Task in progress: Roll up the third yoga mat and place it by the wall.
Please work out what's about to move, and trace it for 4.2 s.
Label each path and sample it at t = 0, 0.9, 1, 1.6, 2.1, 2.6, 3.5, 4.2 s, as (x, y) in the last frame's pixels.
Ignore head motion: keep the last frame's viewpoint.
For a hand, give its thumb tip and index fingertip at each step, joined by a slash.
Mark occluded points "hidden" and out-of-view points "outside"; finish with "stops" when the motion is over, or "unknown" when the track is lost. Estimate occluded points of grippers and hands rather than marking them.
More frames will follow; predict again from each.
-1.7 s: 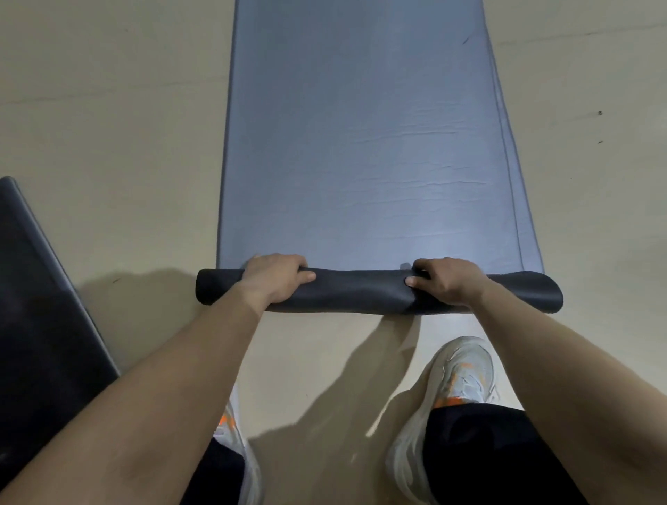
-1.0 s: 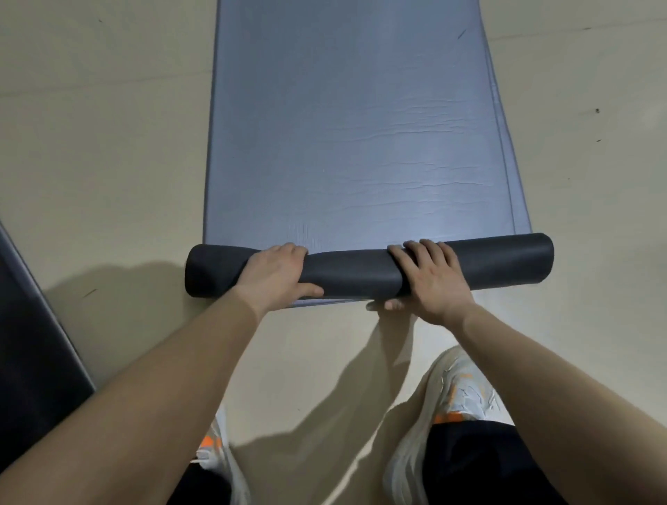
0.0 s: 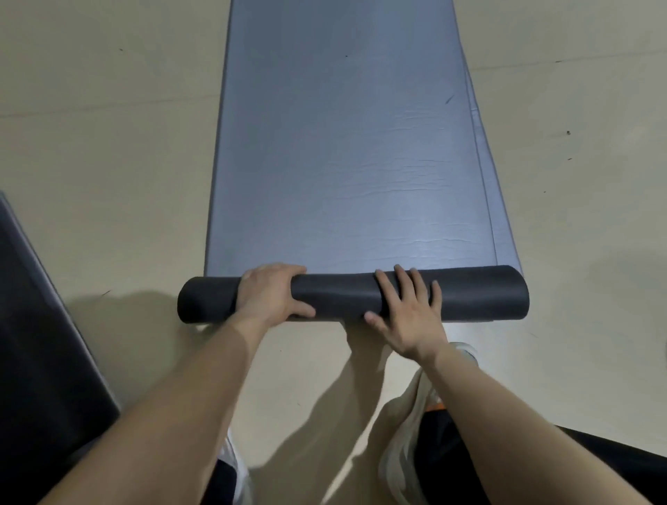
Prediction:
grey-blue yoga mat with black underside: (352, 213) (351, 201) (354, 214) (357, 194) (356, 206) (363, 216) (359, 233) (357, 205)
left hand: (314, 306)/(304, 272) (318, 313)/(323, 270) (318, 326)/(328, 284) (331, 290)/(316, 222) (320, 316)/(332, 263) (322, 291)/(317, 260) (322, 322)/(321, 268) (322, 261)/(310, 201)
right hand: (366, 311)/(379, 273) (391, 312)/(380, 266) (392, 327)/(385, 274) (368, 271)/(391, 242) (402, 302)/(392, 261) (394, 309)/(403, 254) (385, 337)/(395, 266) (396, 269)/(391, 211)

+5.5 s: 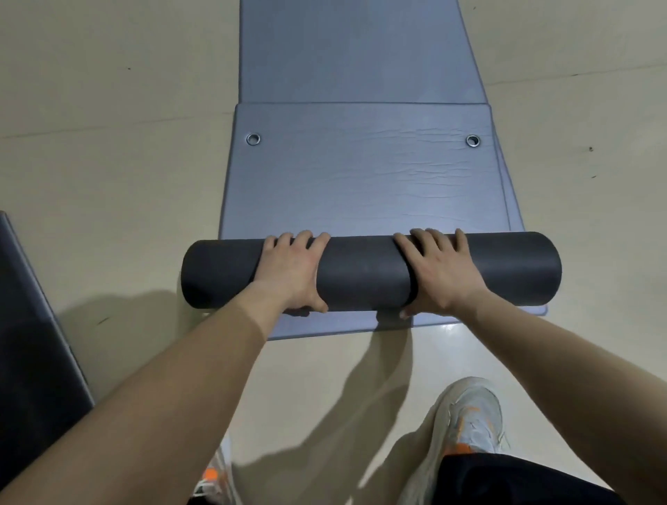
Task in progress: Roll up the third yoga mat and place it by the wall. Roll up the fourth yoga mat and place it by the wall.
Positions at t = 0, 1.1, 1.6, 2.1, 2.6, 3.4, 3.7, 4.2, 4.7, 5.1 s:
grey-blue yoga mat with black underside: (367, 245) (371, 259) (367, 300) (370, 294) (371, 252) (161, 282) (70, 292) (61, 298) stops
grey-blue yoga mat with black underside: (360, 68) (360, 68) (360, 68) (360, 68) (360, 68) (360, 68) (360, 68) (360, 68) (360, 68) (380, 168)
left hand: (329, 308)/(324, 234) (340, 307)/(315, 230) (319, 361)/(316, 286) (339, 343)/(315, 272) (327, 258)/(308, 214) (114, 307)/(82, 295) (29, 335)/(1, 322) (98, 344)/(89, 324) (346, 339)/(340, 296) (318, 326)/(332, 300)
right hand: (399, 314)/(400, 235) (394, 334)/(399, 250) (393, 362)/(391, 284) (378, 337)/(395, 239) (411, 290)/(400, 213) (123, 331)/(151, 266) (50, 346)/(74, 291) (175, 333)/(186, 299) (412, 327)/(412, 299) (422, 321)/(410, 306)

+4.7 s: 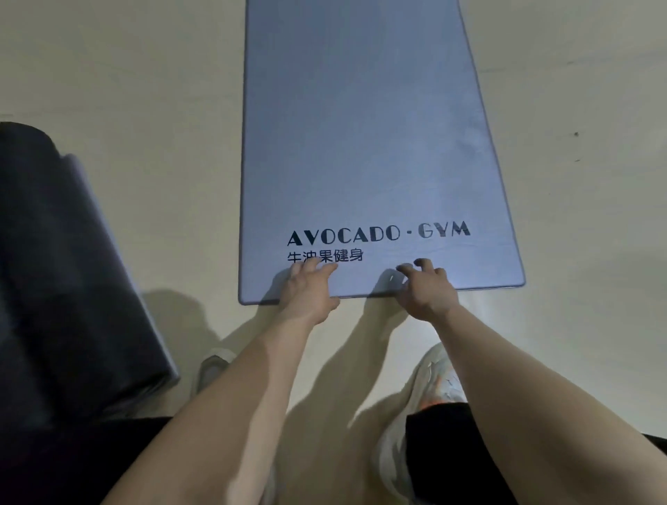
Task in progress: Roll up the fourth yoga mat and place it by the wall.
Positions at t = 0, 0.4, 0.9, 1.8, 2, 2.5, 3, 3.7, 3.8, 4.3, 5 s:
grey-blue yoga mat with black underside: (367, 120) (368, 135) (358, 104) (356, 172) (355, 169) (354, 180) (356, 180) (351, 193) (352, 194) (353, 169) (350, 203)
left hand: (337, 300)/(333, 263) (312, 290)/(326, 267) (290, 262)/(300, 256) (325, 300)/(318, 261) (326, 291)/(318, 259) (321, 290)/(309, 275) (342, 277)/(338, 226) (324, 308)/(333, 274) (329, 296)/(327, 255) (330, 260)/(317, 202) (316, 296)/(314, 253)
right hand: (398, 292)/(399, 268) (408, 288)/(398, 275) (399, 261)/(401, 267) (393, 310)/(391, 266) (407, 283)/(397, 245) (373, 313)/(400, 297) (398, 299)/(394, 241) (383, 321)/(392, 267) (372, 301)/(388, 259) (378, 267)/(385, 206) (361, 301)/(375, 261)

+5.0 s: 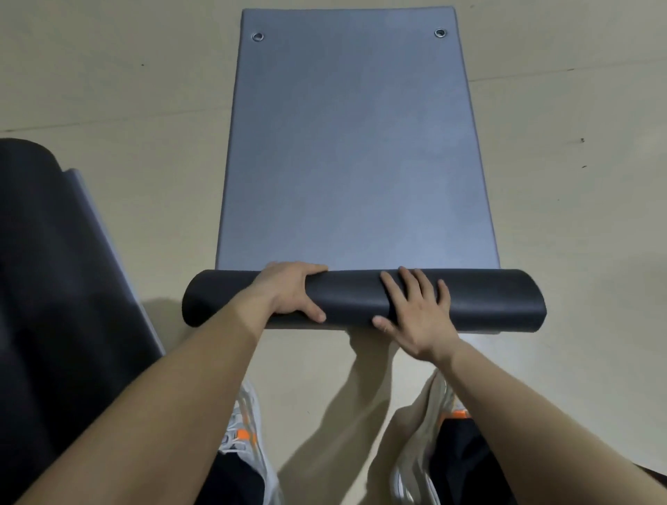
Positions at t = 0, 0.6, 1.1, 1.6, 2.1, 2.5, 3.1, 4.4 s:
grey-blue yoga mat with black underside: (356, 213) (355, 182) (362, 239) (366, 220) (360, 194) (355, 241) (360, 247) (340, 266)
left hand: (325, 312)/(322, 266) (323, 278)/(317, 211) (318, 340)/(329, 279) (317, 259)/(313, 239) (339, 265)/(319, 196) (331, 322)/(316, 261) (347, 286)/(318, 235) (322, 298)/(312, 239)
right hand: (373, 316)/(385, 274) (384, 271)/(386, 208) (388, 350)/(395, 276) (380, 305)/(401, 256) (392, 274)/(401, 201) (398, 328)/(392, 257) (369, 297)/(395, 250) (384, 340)/(404, 266)

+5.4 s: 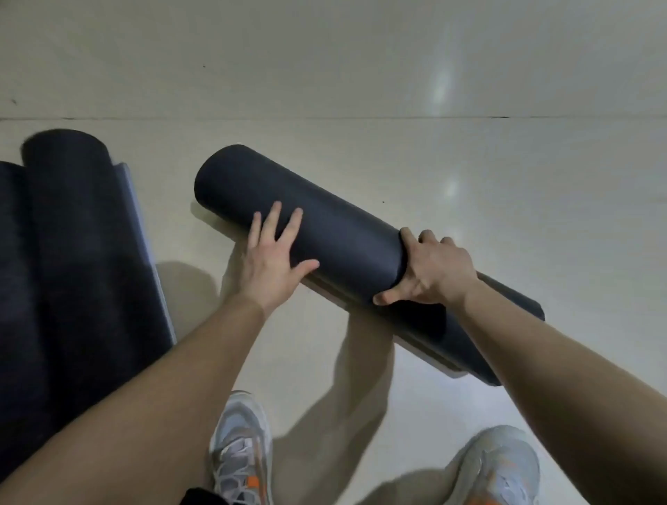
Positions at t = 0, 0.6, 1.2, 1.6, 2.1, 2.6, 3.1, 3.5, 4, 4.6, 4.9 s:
grey-blue yoga mat with black underside: (360, 255) (352, 260) (360, 270) (349, 255) (348, 257) (306, 285) (305, 291) (385, 205) outside hidden hidden
left hand: (318, 262)/(296, 207) (352, 304)/(292, 270) (251, 170)/(202, 153) (240, 190)/(194, 180) (262, 206)/(224, 232) (279, 280)/(255, 290) (287, 274)/(267, 272) unknown
right hand: (377, 300)/(404, 240) (442, 351)/(518, 347) (464, 329)/(517, 360) (440, 314)/(528, 321) (358, 280)/(386, 230) (303, 327)/(331, 292) (300, 315)/(321, 297) unknown

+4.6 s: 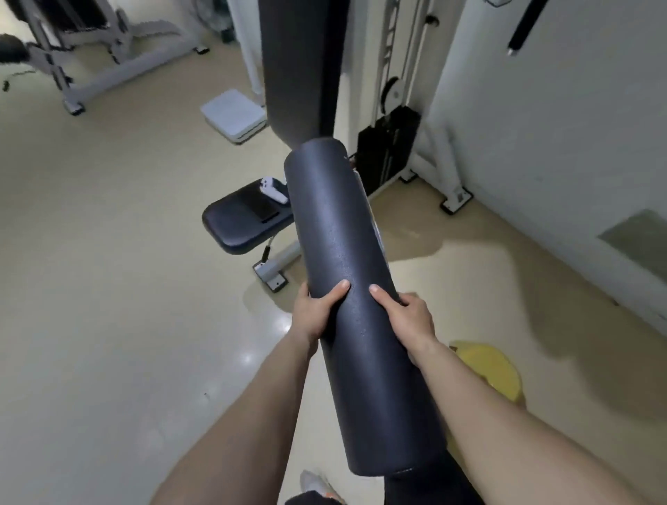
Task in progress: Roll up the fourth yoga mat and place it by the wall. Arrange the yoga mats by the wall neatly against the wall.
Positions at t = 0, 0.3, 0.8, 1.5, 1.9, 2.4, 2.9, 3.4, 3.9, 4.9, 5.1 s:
grey-blue yoga mat with black underside: (354, 297) (413, 281) (439, 249) (443, 249) (436, 236) (436, 236) (436, 236) hidden hidden hidden hidden
left hand: (350, 283)/(331, 276) (435, 240)/(419, 234) (468, 212)/(455, 209) (454, 225)/(444, 220) (461, 233)/(452, 226) (478, 330)/(476, 314) outside outside outside outside outside
right hand: (370, 288)/(374, 304) (451, 249)/(445, 269) (473, 218)/(467, 227) (459, 232)/(459, 247) (482, 253)/(488, 263) (499, 367)/(511, 381) outside outside outside outside outside

